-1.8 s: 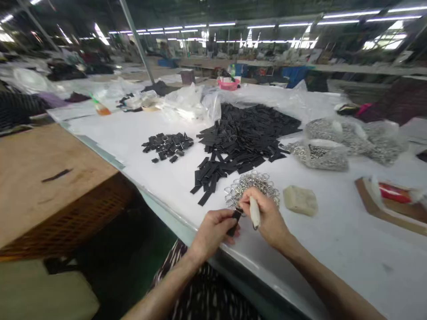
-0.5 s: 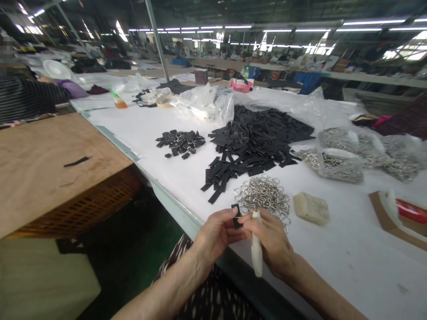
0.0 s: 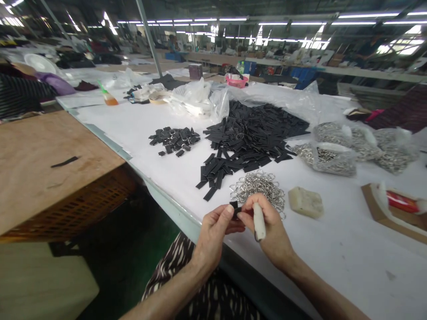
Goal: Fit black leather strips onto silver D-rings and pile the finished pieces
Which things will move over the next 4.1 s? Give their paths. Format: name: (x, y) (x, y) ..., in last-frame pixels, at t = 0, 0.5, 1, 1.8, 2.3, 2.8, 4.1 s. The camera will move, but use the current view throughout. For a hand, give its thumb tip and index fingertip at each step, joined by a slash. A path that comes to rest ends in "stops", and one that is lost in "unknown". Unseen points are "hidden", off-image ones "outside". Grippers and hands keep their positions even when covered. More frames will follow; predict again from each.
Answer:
white-handled awl: (259, 220) (259, 216) (260, 220) (262, 218) (264, 215) (263, 214) (275, 205)
black leather strip: (235, 210) (235, 209) (238, 212) (240, 209) (241, 206) (242, 204) (254, 195)
left hand: (236, 209)/(241, 215) (239, 214)/(243, 216) (242, 215)/(246, 219) (247, 215)/(253, 214) (246, 208)/(249, 213) (247, 208)/(248, 212) (260, 200)/(261, 205)
right hand: (244, 216)/(249, 214) (244, 215)/(251, 211) (246, 215)/(249, 212) (249, 214)/(252, 210) (250, 210)/(253, 208) (250, 210)/(254, 208) (264, 199)/(266, 196)

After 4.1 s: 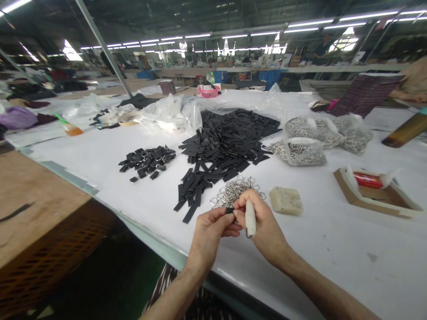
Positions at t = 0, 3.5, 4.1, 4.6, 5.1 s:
white-handled awl: (250, 218) (334, 172) (323, 177) (310, 178) (309, 180)
black leather strip: (230, 211) hidden (251, 210) (256, 211) (257, 210)
right hand: (239, 214)/(240, 211) (306, 175)/(309, 182) (305, 183)/(306, 188) (298, 187)/(296, 190) (296, 187)/(297, 191)

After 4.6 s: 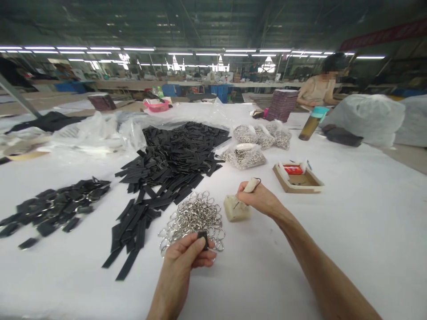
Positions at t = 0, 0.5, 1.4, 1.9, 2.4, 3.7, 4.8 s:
white-handled awl: (250, 187) (250, 188) (239, 201) (235, 202) (235, 202) (242, 209) (221, 229)
black leather strip: (203, 239) (205, 237) (197, 236) (198, 240) (200, 242) (168, 252) hidden
left hand: (208, 238)/(209, 242) (208, 237)/(210, 242) (200, 236)/(206, 241) (202, 241)/(207, 245) (204, 242)/(209, 250) (171, 252)/(171, 258) (140, 228)/(144, 225)
right hand: (242, 198)/(242, 200) (240, 198)/(242, 201) (219, 208)/(227, 214) (214, 212)/(221, 219) (215, 217)/(221, 222) (218, 209)/(224, 218) (200, 230)/(201, 226)

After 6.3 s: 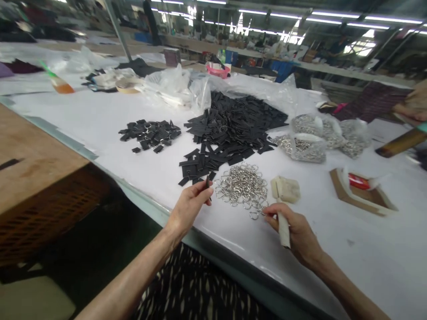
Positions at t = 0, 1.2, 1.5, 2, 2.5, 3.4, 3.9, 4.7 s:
white-handled awl: (284, 228) (264, 198) (266, 195) (269, 188) (271, 180) (274, 190) (270, 211) (271, 196)
black leather strip: (209, 189) (240, 210) (245, 206) (251, 203) (252, 200) (254, 195) (241, 190) (247, 185)
silver D-ring: (262, 212) (247, 199) (254, 197) (261, 195) (260, 178) (255, 193) (242, 189) hidden
left hand: (215, 188)/(216, 186) (243, 210)/(249, 212) (247, 206)/(254, 210) (253, 201)/(259, 183) unknown
right hand: (269, 218)/(267, 214) (252, 195)/(253, 196) (258, 195)/(259, 195) (265, 192)/(264, 189) (267, 182)/(266, 177) (261, 185)/(264, 185) (255, 198)/(252, 196) (257, 191)/(260, 186)

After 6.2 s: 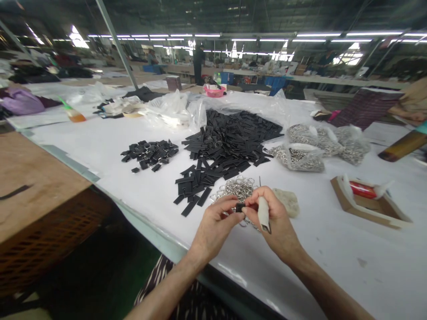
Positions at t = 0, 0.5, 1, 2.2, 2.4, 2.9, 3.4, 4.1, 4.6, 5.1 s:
white-handled awl: (264, 212) (258, 215) (256, 216) (256, 216) (255, 217) (256, 215) (256, 213) (256, 214) (243, 211) (293, 188)
black leather strip: (240, 207) (237, 208) (235, 209) (233, 208) (233, 208) (235, 207) (235, 206) (237, 206) (232, 203) (241, 207)
silver D-ring: hidden hidden hidden (234, 221) (234, 221) (235, 221) (234, 220) (236, 220) (240, 220) (245, 220)
left hand: (245, 215)/(248, 214) (239, 213)/(248, 207) (241, 213)/(248, 213) (238, 212)/(241, 217) (237, 212)/(240, 218) (239, 211)/(240, 214) (239, 210)/(242, 216) (240, 210)/(242, 217) (245, 202)/(243, 203) unknown
right hand: (247, 208)/(252, 204) (244, 210)/(247, 206) (242, 211)/(245, 208) (243, 210)/(245, 207) (242, 211)/(244, 208) (242, 209)/(246, 206) (243, 209)/(247, 205) (243, 211)/(247, 206) (237, 209)/(242, 203) (270, 187)/(270, 186)

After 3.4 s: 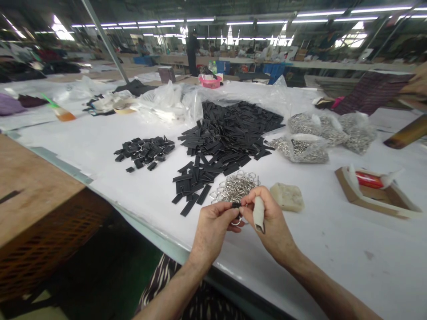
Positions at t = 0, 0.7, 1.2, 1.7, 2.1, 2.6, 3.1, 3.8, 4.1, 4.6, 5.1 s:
white-handled awl: (259, 212) (259, 213) (245, 210) (299, 184) (341, 178) (318, 180) (318, 179) (322, 183) (311, 186) (305, 187) (299, 188)
black leather strip: (236, 205) (238, 205) (232, 202) (242, 205) (251, 208) (252, 207) (255, 209) (253, 206) (253, 206) (255, 207) (252, 210)
silver D-ring: (236, 220) (237, 220) (242, 220) (247, 219) (250, 219) (253, 215) (256, 219) (254, 218) (254, 218) (255, 219) (252, 222)
left hand: (240, 209)/(244, 215) (242, 209)/(244, 216) (246, 200)/(245, 200) unknown
right hand: (244, 207)/(248, 204) (245, 210)/(249, 205) (239, 208)/(243, 201) (274, 185)/(274, 182) (311, 179)/(319, 189) (301, 187)/(302, 191) (301, 186)/(304, 191) (294, 184)/(301, 194) (285, 186)/(294, 196) (278, 189)/(287, 197) (273, 192)/(281, 199)

